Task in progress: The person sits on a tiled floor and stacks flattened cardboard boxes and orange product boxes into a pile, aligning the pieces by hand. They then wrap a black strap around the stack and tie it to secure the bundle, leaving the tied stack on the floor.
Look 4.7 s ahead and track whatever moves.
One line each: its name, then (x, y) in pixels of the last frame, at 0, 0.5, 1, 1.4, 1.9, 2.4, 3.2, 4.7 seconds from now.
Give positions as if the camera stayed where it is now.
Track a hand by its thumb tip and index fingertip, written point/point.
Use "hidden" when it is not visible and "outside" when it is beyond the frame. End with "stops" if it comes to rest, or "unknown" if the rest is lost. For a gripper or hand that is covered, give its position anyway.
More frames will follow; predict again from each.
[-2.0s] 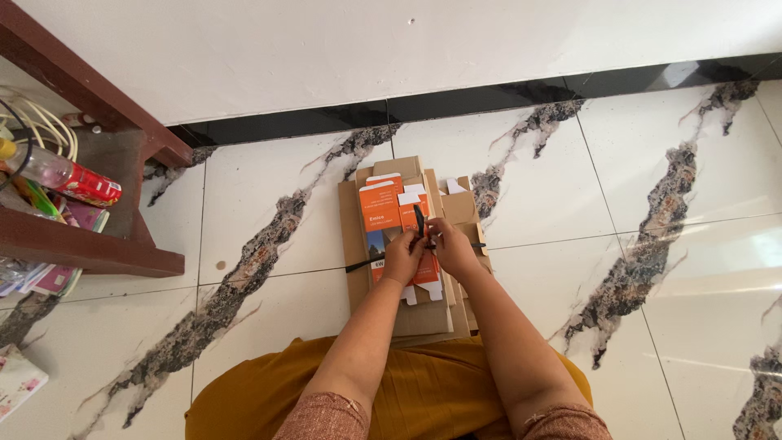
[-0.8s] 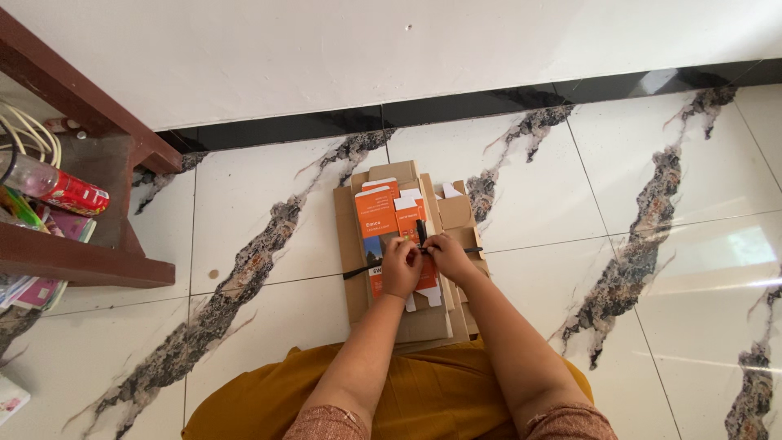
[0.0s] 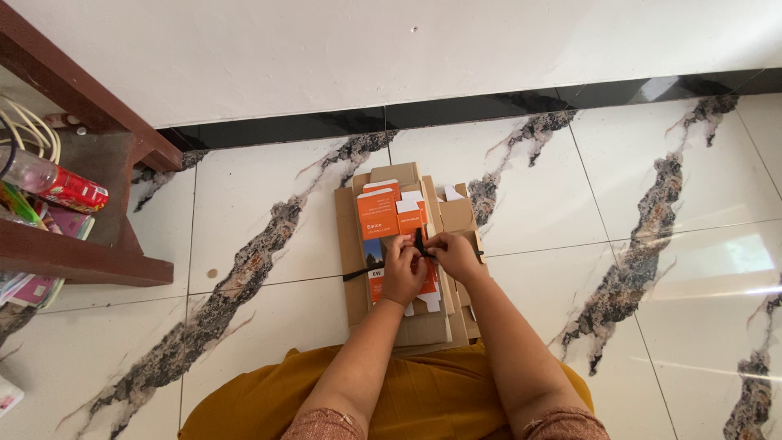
black strap: (424, 251) (423, 252) (421, 247) (420, 245) (417, 253) (420, 253) (426, 233) (644, 239)
orange product box with colored icons: (395, 240) (395, 240) (394, 242) (390, 241) (403, 233) (407, 236) (400, 236) (671, 241)
long flattened brown boxes: (412, 258) (412, 258) (410, 257) (407, 252) (416, 196) (422, 197) (415, 249) (655, 252)
large brown cardboard box: (352, 258) (352, 258) (347, 231) (342, 227) (342, 186) (343, 189) (352, 234) (608, 257)
flattened red and brown keyboard box: (458, 220) (458, 220) (462, 246) (463, 239) (506, 189) (511, 191) (467, 246) (592, 276)
left hand: (422, 259)/(417, 256) (416, 265)/(414, 262) (369, 237)/(347, 237) (366, 232)/(343, 234) (375, 233)/(341, 203) (382, 239)/(341, 206) (365, 230)/(346, 231) (380, 276)/(362, 256)
right hand: (428, 248)/(426, 243) (436, 240)/(435, 238) (462, 233)/(485, 232) (456, 231)/(473, 230) (487, 211)/(502, 195) (489, 209)/(505, 192) (470, 239)/(475, 228) (585, 259)/(574, 250)

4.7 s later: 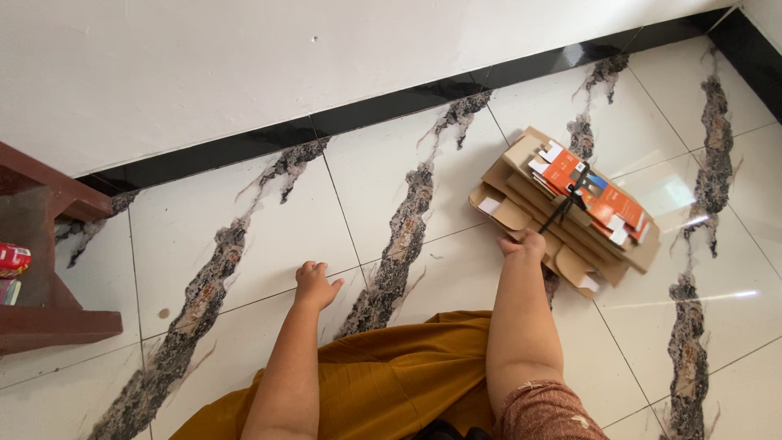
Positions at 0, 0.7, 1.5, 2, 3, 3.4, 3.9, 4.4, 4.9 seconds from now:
black strap: (573, 196) (579, 193) (422, 218) (408, 228) (398, 223) (385, 237) (386, 236) (370, 235) (372, 239)
orange product box with colored icons: (593, 192) (598, 191) (396, 213) (381, 230) (367, 218) (356, 238) (356, 238) (342, 240) (334, 239)
long flattened brown boxes: (583, 205) (588, 206) (407, 228) (393, 241) (379, 229) (373, 247) (372, 246) (358, 248) (353, 246)
large brown cardboard box: (544, 218) (550, 214) (343, 234) (325, 239) (304, 228) (294, 235) (293, 243) (279, 248) (258, 248)
flattened red and brown keyboard box: (538, 238) (545, 238) (470, 235) (433, 237) (406, 216) (394, 225) (397, 234) (384, 235) (338, 202)
left hand: (344, 280)/(323, 264) (341, 280)/(323, 266) (314, 239)/(342, 243) (362, 256)/(332, 253) (350, 254)/(310, 247) (348, 270)/(304, 241) (329, 249)/(300, 256) (313, 254)/(285, 263) (373, 254)/(364, 242)
right hand: (527, 224)/(518, 218) (556, 225)/(545, 218) (481, 221)/(475, 218) (447, 216)/(463, 217) (425, 218)/(439, 196) (409, 242)/(416, 216) (427, 241)/(440, 230) (415, 239)/(425, 228) (391, 232)/(388, 230)

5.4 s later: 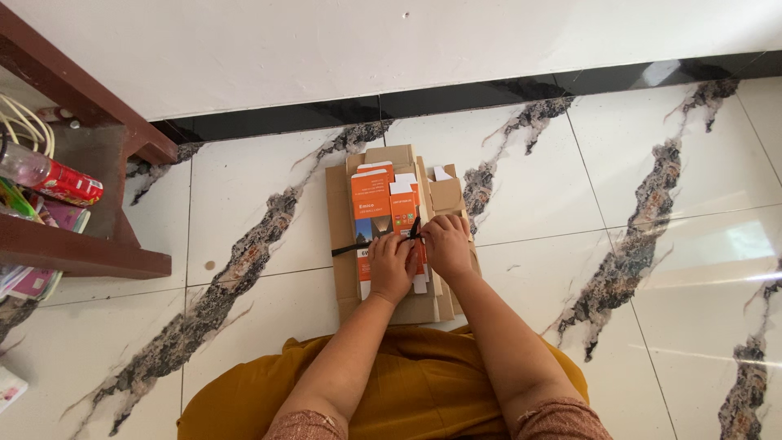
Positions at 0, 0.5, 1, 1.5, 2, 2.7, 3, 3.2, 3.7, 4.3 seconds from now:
black strap: (413, 235) (413, 233) (414, 234) (415, 235) (409, 239) (272, 231) (281, 263) stops
orange product box with colored icons: (387, 227) (387, 227) (387, 227) (387, 227) (387, 227) (387, 227) (375, 232) (374, 232) (364, 231) hidden
small flattened brown box: hidden hidden hidden hidden hidden hidden hidden hidden (383, 162) (361, 202)
left hand: (414, 252)/(411, 242) (414, 254)/(412, 244) (413, 256)/(406, 240) (392, 242)/(394, 237) (384, 237)/(383, 234) (286, 226)/(248, 231) (372, 221)/(321, 210) (399, 238)/(337, 211) (397, 243)/(338, 207) (361, 218)/(348, 195)
right hand: (427, 234)/(424, 233) (422, 231)/(424, 222) (437, 209)/(443, 211) (459, 215)/(454, 214) (475, 211)/(492, 194) (410, 241)/(415, 216) (412, 239)/(415, 214) (411, 237)/(413, 214) (395, 249)/(401, 216) (408, 241)/(409, 214)

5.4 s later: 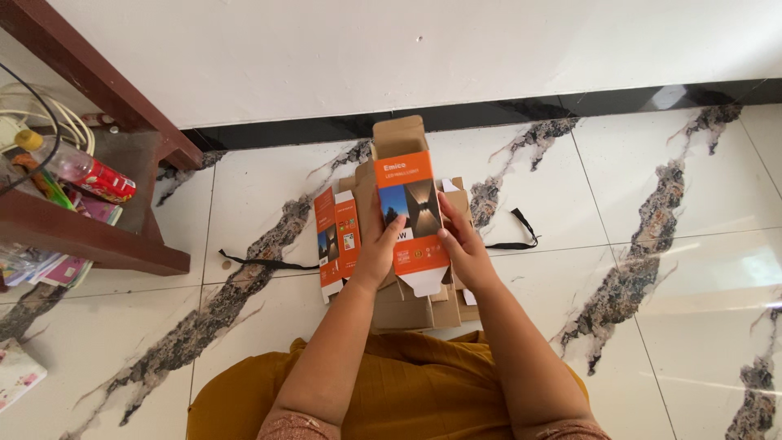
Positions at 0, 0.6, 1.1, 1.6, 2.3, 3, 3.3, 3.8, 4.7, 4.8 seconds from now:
orange product box with colored icons: (337, 242) (337, 242) (337, 242) (337, 242) (340, 237) (337, 236) (336, 229) (379, 230) (423, 248) (426, 246)
orange product box with lamp picture: (409, 210) (387, 234) (397, 233) (406, 242) (475, 215) (454, 229) (419, 246) (427, 247) hidden hidden
small flattened brown box: (368, 202) (368, 202) (368, 202) (368, 202) (368, 202) (368, 202) (368, 202) (403, 204) (356, 231) (356, 230)
left hand: (403, 215)/(383, 180) (386, 251)/(349, 224) (398, 298)/(367, 230) (398, 277)/(400, 263) (350, 254)/(326, 249) (356, 254)/(317, 263) (349, 251)/(316, 253) (376, 250)/(363, 247) (383, 264)/(362, 247) (383, 262)/(362, 244)
right hand: (439, 233)/(442, 197) (432, 266)/(423, 231) (443, 267)/(432, 236) (436, 262)/(433, 243) (493, 238)/(485, 230) (478, 238)/(466, 237) (436, 253)/(449, 249) (438, 254)/(451, 255) stops

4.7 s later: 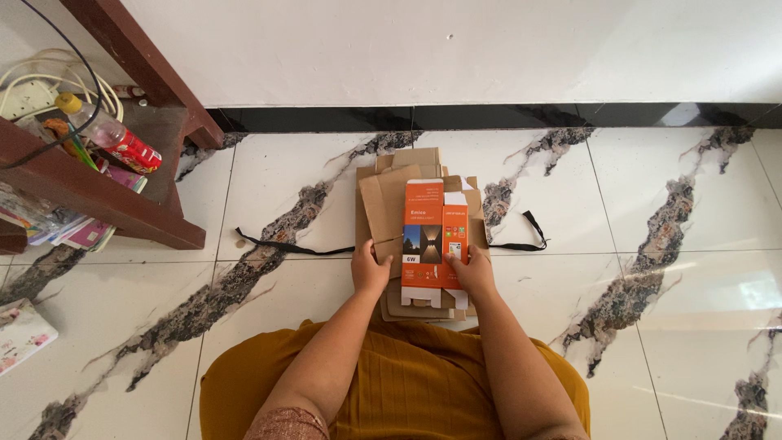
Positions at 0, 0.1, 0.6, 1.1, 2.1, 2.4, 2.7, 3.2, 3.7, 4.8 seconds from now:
orange product box with colored icons: (434, 242) (437, 241) (436, 222) (468, 213) (488, 215) (435, 233) (435, 235) (413, 237) (415, 238) (458, 221)
small flattened brown box: (387, 210) (388, 209) (392, 208) (500, 147) (443, 222) (458, 180) (453, 179) (431, 181) (433, 182) hidden
long flattened brown boxes: (409, 251) (409, 251) (409, 251) (410, 228) (412, 233) (409, 236) (413, 236) (414, 238) (416, 239) (448, 227)
large brown cardboard box: (363, 226) (363, 226) (363, 226) (363, 226) (363, 226) (363, 226) (363, 226) (363, 226) (363, 226) (392, 235)
left hand: (392, 257)/(371, 239) (392, 255)/(372, 236) (398, 258)/(384, 234) (410, 263)/(405, 242) (420, 278)/(404, 244) (397, 272)/(399, 248) (399, 252)/(371, 231) (410, 260)/(374, 233) (407, 264)/(356, 237) (381, 255)/(346, 231)
right hand: (447, 255)/(459, 252) (451, 253)/(462, 253) (454, 241)/(458, 240) (486, 232)/(490, 221) (506, 234)/(520, 224) (449, 238)/(461, 225) (448, 243)/(466, 228) (428, 245)/(446, 228) (427, 242)/(453, 227) (473, 231)/(466, 227)

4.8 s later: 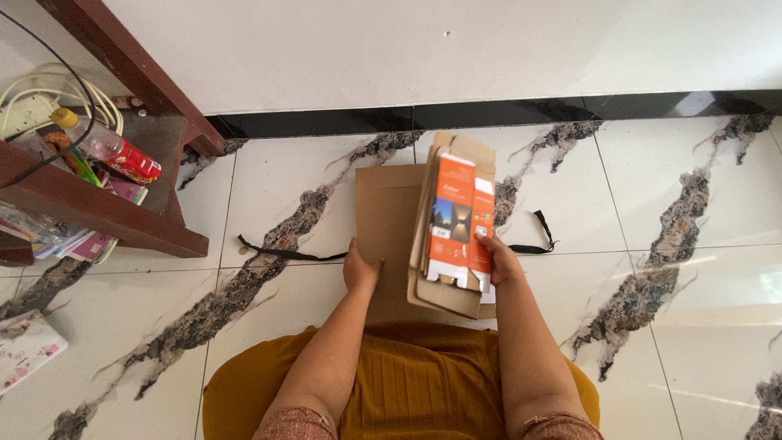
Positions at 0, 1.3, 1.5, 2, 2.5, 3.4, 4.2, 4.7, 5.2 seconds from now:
orange product box with colored icons: (461, 222) (543, 201) (544, 201) (541, 212) (457, 230) (436, 252) (437, 279) stops
long flattened brown boxes: (452, 227) (533, 204) (533, 201) (533, 215) (453, 234) (434, 289) (435, 305) stops
large brown cardboard box: (393, 238) (392, 231) (394, 236) (382, 216) (315, 174) (368, 185) (396, 219) (369, 212) (394, 216)
left hand: (385, 257)/(349, 233) (355, 239)/(343, 222) (355, 238)/(345, 229) (324, 224)/(327, 223) (287, 226)/(300, 210) (313, 219)/(329, 214) (330, 227)/(338, 227) (331, 216)/(355, 217) (337, 220)/(351, 239)
right hand: (478, 230)/(470, 227) (556, 222)/(547, 217) (557, 223)/(546, 215) (555, 227)/(553, 224) (475, 236)/(477, 226) (449, 242)/(455, 215) (484, 216)/(453, 216) (465, 223)/(453, 226) (471, 222)/(458, 229)

